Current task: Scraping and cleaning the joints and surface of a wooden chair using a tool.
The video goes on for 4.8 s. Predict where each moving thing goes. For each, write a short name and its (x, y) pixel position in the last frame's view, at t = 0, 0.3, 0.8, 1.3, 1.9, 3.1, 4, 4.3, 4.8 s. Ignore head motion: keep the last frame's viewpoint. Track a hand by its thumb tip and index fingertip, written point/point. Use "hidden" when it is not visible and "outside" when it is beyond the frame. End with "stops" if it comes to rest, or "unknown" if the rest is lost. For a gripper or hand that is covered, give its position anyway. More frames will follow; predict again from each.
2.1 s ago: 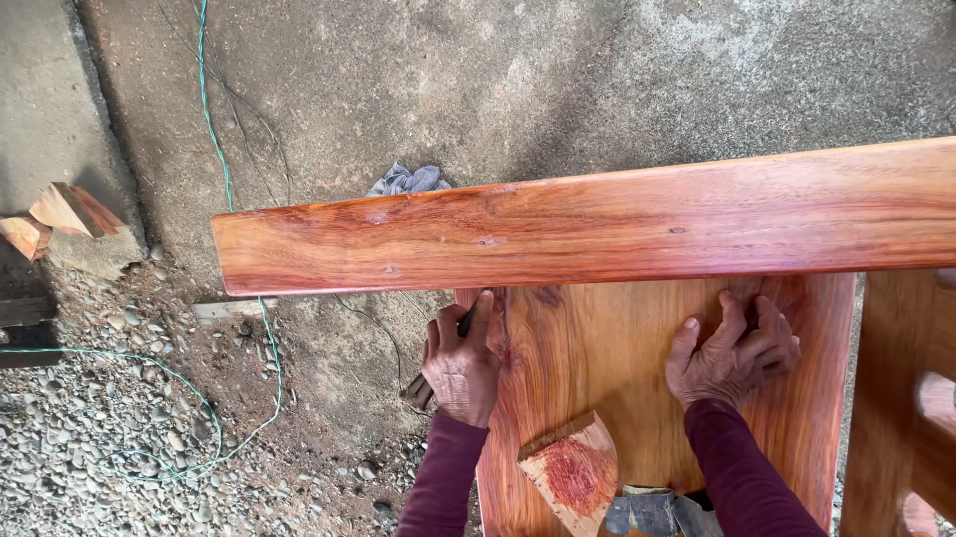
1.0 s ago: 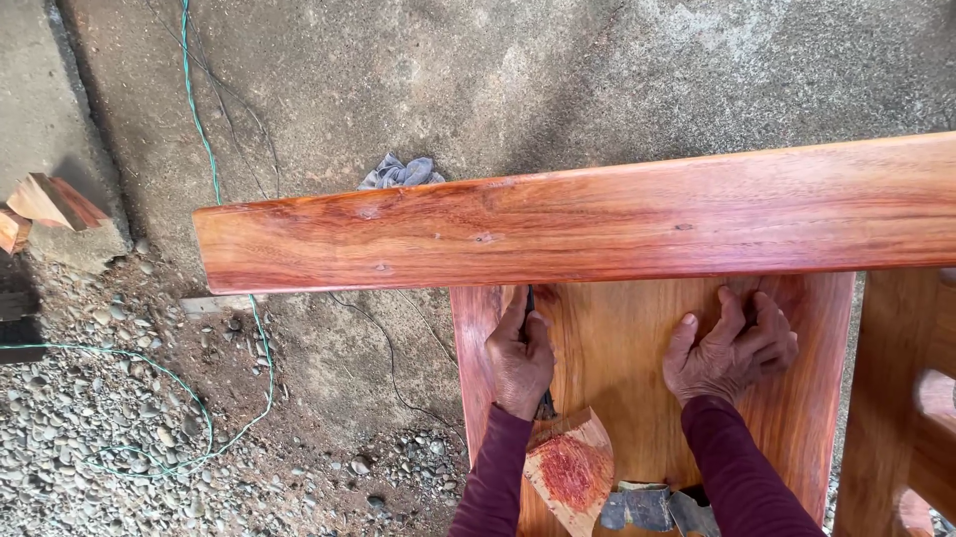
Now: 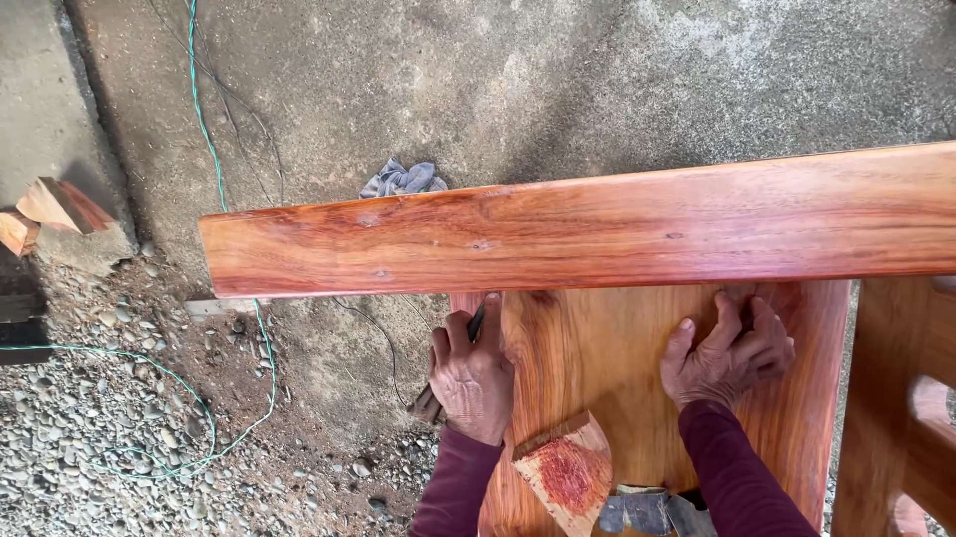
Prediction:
dark metal chisel with worn wooden handle: (469, 331) (460, 323) (464, 322) (511, 334) (520, 327) (533, 324) (507, 314) (505, 302) (509, 293)
left hand: (485, 348)/(490, 294) (475, 325)/(477, 289) (482, 320)/(486, 280) (517, 338)/(509, 299) (524, 316)/(514, 280) (533, 318)/(521, 277) (508, 330)/(492, 276) (508, 332)/(495, 278) (517, 331)/(497, 281)
right hand: (688, 320)/(723, 298) (687, 320)/(722, 299) (687, 319)/(722, 296) (691, 318)/(724, 296) (692, 318)/(727, 301) (692, 314)/(725, 300) (694, 311)/(727, 288) (685, 327)/(722, 288) (621, 394)/(673, 343)

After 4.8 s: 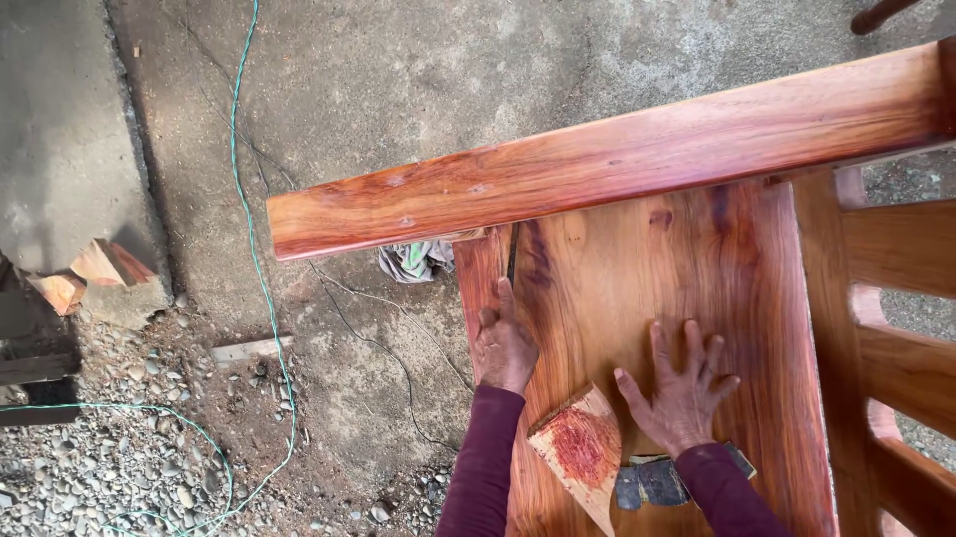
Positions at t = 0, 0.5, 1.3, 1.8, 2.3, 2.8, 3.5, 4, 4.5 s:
dark metal chisel with worn wooden handle: (508, 291) (498, 302) (530, 306) (527, 306) (507, 318) (482, 302) (478, 282) (467, 279) (514, 290)
left hand: (517, 325)/(497, 279) (506, 337)/(488, 291) (535, 312)/(519, 286) (526, 308)/(516, 282) (509, 335)/(496, 300) (489, 342)/(488, 287) (476, 315)/(482, 265) (456, 316)/(464, 269) (518, 337)/(505, 290)
right hand: (617, 375)/(658, 325) (649, 404)/(731, 340) (651, 404)/(737, 339) stops

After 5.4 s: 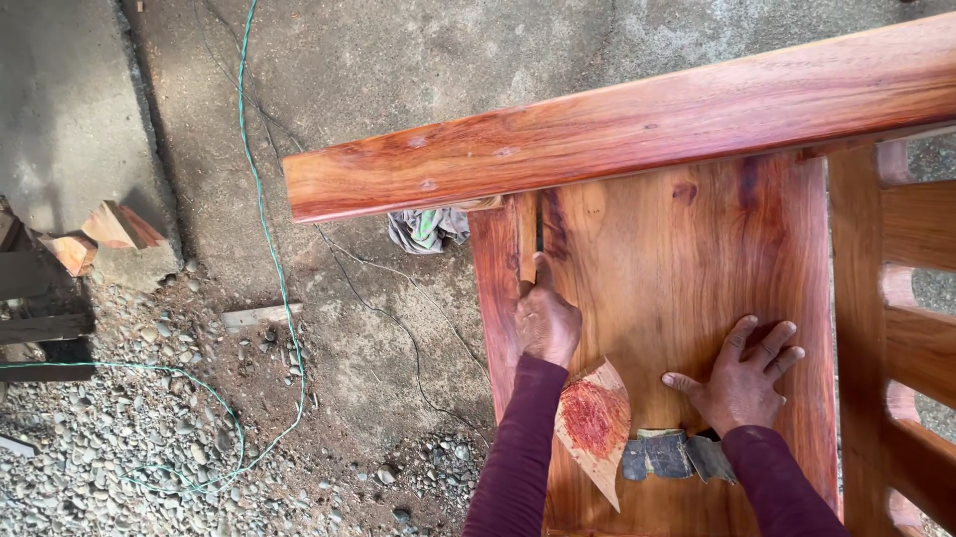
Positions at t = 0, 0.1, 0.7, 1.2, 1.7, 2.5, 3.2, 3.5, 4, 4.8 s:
dark metal chisel with worn wooden handle: (539, 261) (541, 259) (491, 259) (475, 245) (504, 256) (518, 266) (496, 236) (491, 229) (492, 231) (466, 221)
left hand: (555, 302)/(533, 255) (557, 305)/(535, 254) (483, 284)/(487, 248) (465, 271)/(475, 236) (499, 281)/(498, 244) (517, 290)/(516, 249) (488, 265)/(507, 223) (483, 254)/(501, 212) (485, 256)/(502, 217) (477, 228)/(478, 220)

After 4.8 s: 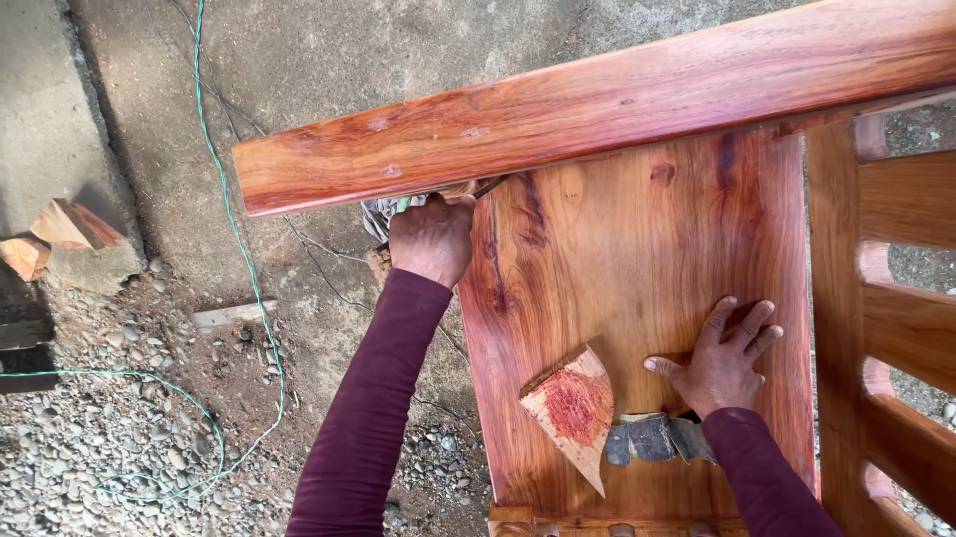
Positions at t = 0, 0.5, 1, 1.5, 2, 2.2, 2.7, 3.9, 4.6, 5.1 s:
dark metal chisel with worn wooden handle: (445, 213) (456, 210) (548, 212) (563, 198) (552, 209) (545, 224) (566, 221) (557, 205) (570, 217) (551, 190)
left hand: (457, 220)/(457, 212) (466, 220)/(469, 204) (552, 226)/(572, 193) (556, 223)/(587, 178) (544, 229)/(568, 189) (537, 246)/(557, 197) (563, 247)/(584, 207) (566, 220)/(570, 192) (569, 232)/(585, 196) (571, 199)/(567, 190)
right hand: (643, 365)/(733, 296) (644, 362)/(734, 294) (646, 359)/(734, 293) (647, 359)/(734, 294) (648, 361)/(739, 292) (650, 360)/(741, 290) (706, 325)/(764, 293) (719, 322)/(775, 297) stops

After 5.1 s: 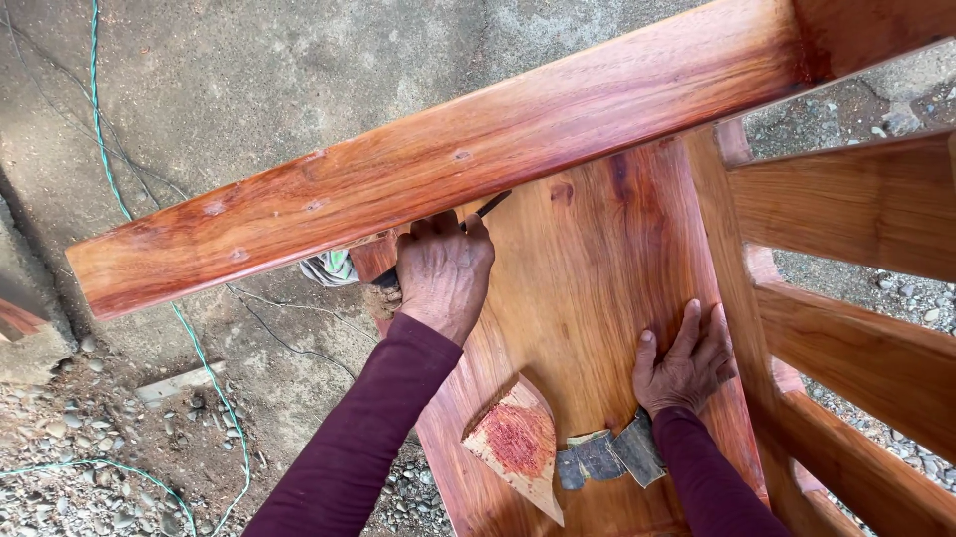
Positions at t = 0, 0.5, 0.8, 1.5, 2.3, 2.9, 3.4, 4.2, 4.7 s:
dark metal chisel with worn wooden handle: (442, 236) (439, 233) (429, 238) (428, 238) (394, 249) (404, 244) (435, 229) (371, 274) (373, 262)
left hand: (464, 242)/(459, 232) (464, 223)/(461, 207) (449, 209)/(443, 204) (455, 231)/(450, 227) (423, 235)/(414, 228) (422, 227)/(414, 219) (465, 219)/(453, 233) (388, 268)/(388, 262) (389, 261)/(396, 245)

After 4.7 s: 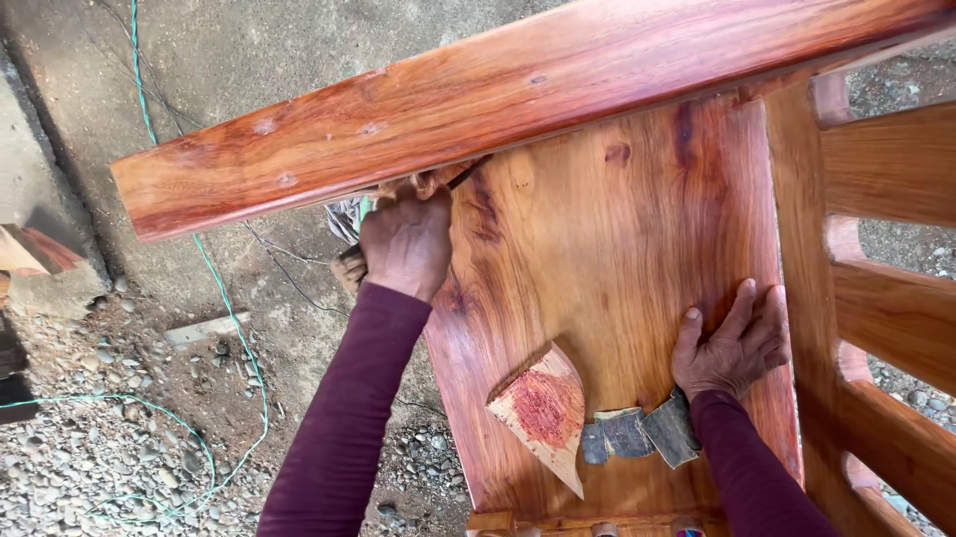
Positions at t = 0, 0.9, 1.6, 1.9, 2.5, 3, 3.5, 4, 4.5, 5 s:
dark metal chisel with worn wooden handle: (414, 213) (433, 474) (448, 502) (450, 496) (424, 503) (386, 450) (396, 423) (405, 404) (421, 404) (419, 433)
wooden wedge with red paste: (542, 409) (542, 409) (542, 409) (540, 407) (524, 377) (515, 376) (515, 374) stops
left hand: (431, 213)/(439, 197) (426, 514)/(440, 451) (435, 525)/(432, 498) (442, 523)/(432, 492) (423, 532)/(423, 466) (400, 453)/(403, 423) (425, 425)/(423, 415) (436, 405)/(429, 400) (449, 407)/(439, 410) (454, 436)/(445, 430)
right hand: (691, 313)/(751, 283) (695, 313)/(759, 282) (605, 397)/(625, 374) (541, 487)/(588, 455) (539, 457)/(571, 395) (522, 450)/(539, 403) (526, 443)/(534, 394) stops

